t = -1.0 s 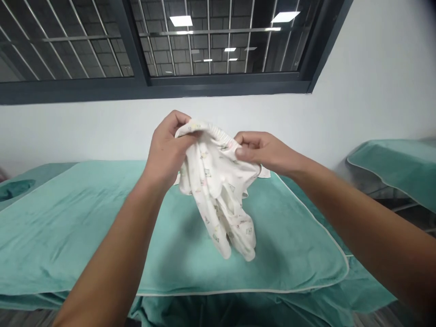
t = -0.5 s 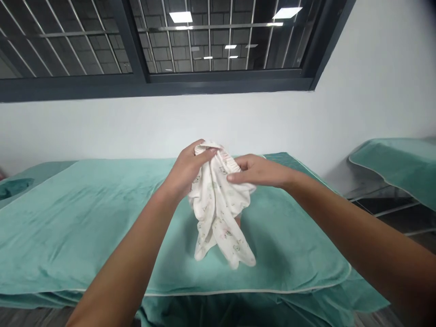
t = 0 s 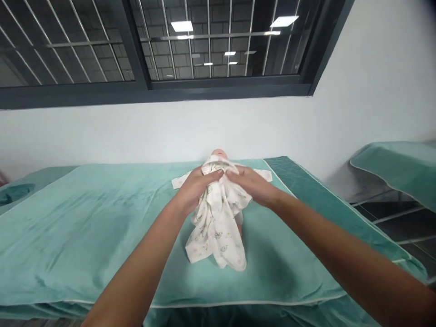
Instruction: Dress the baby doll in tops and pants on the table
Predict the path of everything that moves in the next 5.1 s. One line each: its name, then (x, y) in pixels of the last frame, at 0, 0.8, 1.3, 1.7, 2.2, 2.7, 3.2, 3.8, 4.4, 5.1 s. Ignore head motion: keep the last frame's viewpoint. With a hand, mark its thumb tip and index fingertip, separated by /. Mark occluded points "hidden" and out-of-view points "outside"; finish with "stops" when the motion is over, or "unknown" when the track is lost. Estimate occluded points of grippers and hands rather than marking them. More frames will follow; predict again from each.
white patterned baby pants: (218, 209) (220, 204) (219, 203) (224, 200) (230, 220) (234, 247) (235, 247) (235, 230) (231, 211) (228, 211)
left hand: (226, 170)/(228, 169) (224, 172)/(228, 170) (223, 176)/(228, 171) (223, 179)/(231, 173) (233, 200)/(237, 199) (236, 229)/(236, 232) (239, 233)/(239, 231) (241, 217)/(240, 213) (235, 194)/(234, 193) (231, 191)/(229, 193)
right hand: (227, 170)/(217, 176) (222, 178)/(218, 182) (224, 194)/(214, 193) (238, 165)/(222, 167) (249, 202)/(237, 197) (244, 240)/(239, 234) (249, 230)/(245, 226) (249, 211)/(248, 209) (248, 193)/(247, 194) (234, 192)/(232, 188)

